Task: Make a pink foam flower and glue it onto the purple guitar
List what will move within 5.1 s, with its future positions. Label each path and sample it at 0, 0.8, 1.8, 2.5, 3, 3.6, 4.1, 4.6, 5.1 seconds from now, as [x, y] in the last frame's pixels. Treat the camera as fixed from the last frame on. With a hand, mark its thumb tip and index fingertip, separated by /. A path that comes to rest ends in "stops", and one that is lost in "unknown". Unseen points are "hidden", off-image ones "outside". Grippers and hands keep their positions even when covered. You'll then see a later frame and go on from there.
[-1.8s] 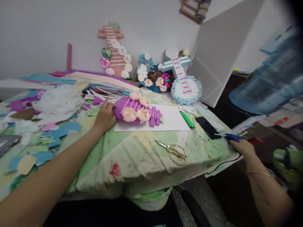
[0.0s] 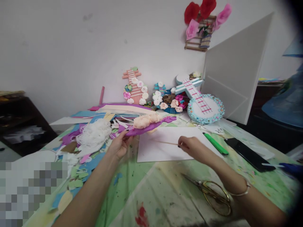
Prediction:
purple foam guitar with peach flowers: [148, 125] [157, 135] [161, 140] [161, 142] [162, 142] [161, 141] [160, 128] [159, 128] [161, 135]
thin wooden stick: [169, 143] [180, 109] [179, 110] [173, 114] [172, 112] [171, 113] [178, 109] [184, 107] [177, 110]
left hand: [127, 131]/[128, 130] [134, 136]/[136, 135] [138, 138]/[140, 137] [139, 139]/[140, 138] [139, 139]/[141, 138] [140, 139]/[141, 136] [145, 137]/[143, 129] [143, 136]/[141, 130] [141, 138]/[142, 136]
right hand: [182, 146]/[180, 147] [206, 90]/[200, 96] [182, 99]/[184, 99] [175, 105]/[175, 107] [172, 108]/[173, 108] [173, 108]/[173, 109] [177, 107]/[177, 108] [184, 104]/[184, 108] [179, 107]/[178, 107]

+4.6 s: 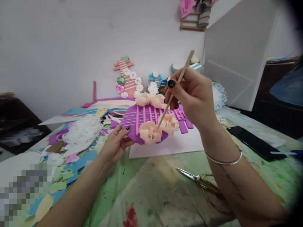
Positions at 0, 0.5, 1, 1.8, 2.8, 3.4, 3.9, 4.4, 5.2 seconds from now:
purple foam guitar with peach flowers: [151, 120] [154, 128] [157, 132] [157, 131] [134, 121] [126, 113] [126, 110] [129, 108] [127, 107]
thin wooden stick: [175, 90] [170, 97] [170, 97] [172, 94] [172, 92] [170, 94] [170, 96] [171, 95] [171, 93]
left hand: [131, 130]/[130, 123] [131, 133]/[132, 130] [132, 136]/[135, 133] [132, 135]/[135, 133] [131, 128]/[125, 125] [133, 134]/[126, 130] [133, 137]/[128, 144] [132, 138]/[128, 147] [132, 136]/[126, 147]
right hand: [169, 80]/[172, 87] [164, 86]/[166, 89] [164, 84]/[168, 90] [167, 82]/[172, 87] [170, 83]/[175, 86] [170, 87]/[171, 89] [170, 89]/[173, 89] [171, 88]/[174, 89] [171, 85]/[175, 86]

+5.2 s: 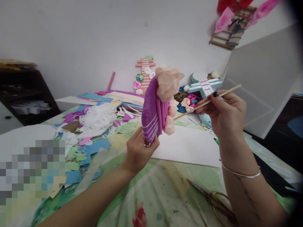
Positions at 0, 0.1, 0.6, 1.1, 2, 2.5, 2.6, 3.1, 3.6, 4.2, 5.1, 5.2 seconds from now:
thin wooden stick: [207, 103] [208, 103] [220, 99] [218, 100] [230, 101] [227, 103] [220, 107] [238, 99] [236, 97] [224, 101] stops
left hand: [155, 135]/[150, 145] [154, 135]/[151, 144] [155, 136]/[152, 143] [156, 136]/[152, 144] [153, 129]/[150, 121] [150, 128]/[147, 119] [150, 128]/[147, 119] [150, 127]/[147, 118] stops
right hand: [210, 95]/[214, 98] [211, 96]/[214, 97] [228, 90]/[228, 92] [224, 92]/[223, 93] [224, 96]/[221, 98] [218, 101]/[214, 101] [212, 104]/[208, 103] [233, 94]/[228, 96] [225, 97]/[223, 95] [216, 99]/[213, 98] stops

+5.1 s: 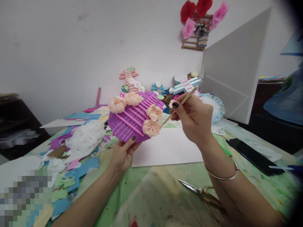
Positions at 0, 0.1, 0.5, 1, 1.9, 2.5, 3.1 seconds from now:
purple foam guitar with peach flowers: [135, 116] [135, 116] [134, 116] [136, 116] [143, 122] [142, 125] [152, 125]
thin wooden stick: [178, 108] [179, 107] [174, 111] [171, 111] [190, 141] [196, 149] [200, 155]
left hand: [134, 138]/[129, 128] [134, 138]/[130, 128] [133, 138]/[130, 129] [135, 138]/[131, 130] [135, 142]/[133, 136] [136, 144]/[132, 137] [153, 155]/[148, 149]
right hand: [176, 104]/[174, 103] [177, 104]/[174, 103] [170, 109]/[169, 108] [168, 112]/[167, 109] unknown

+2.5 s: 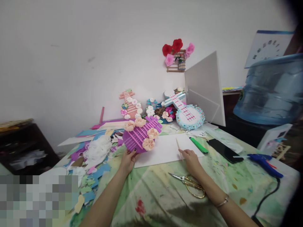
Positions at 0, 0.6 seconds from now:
left hand: [136, 149]/[134, 145] [148, 155]/[145, 151]
right hand: [189, 159]/[179, 152] [152, 156]/[152, 148]

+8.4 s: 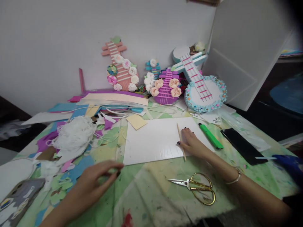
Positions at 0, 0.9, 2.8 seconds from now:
thin wooden stick: [181, 141] [172, 135] [187, 128]
small pale yellow foam piece: [137, 122] [120, 128] [114, 140]
left hand: [119, 165]/[124, 161] [131, 136]/[127, 136] unknown
right hand: [179, 143]/[182, 131] [179, 140]/[177, 139] [189, 138]/[185, 132]

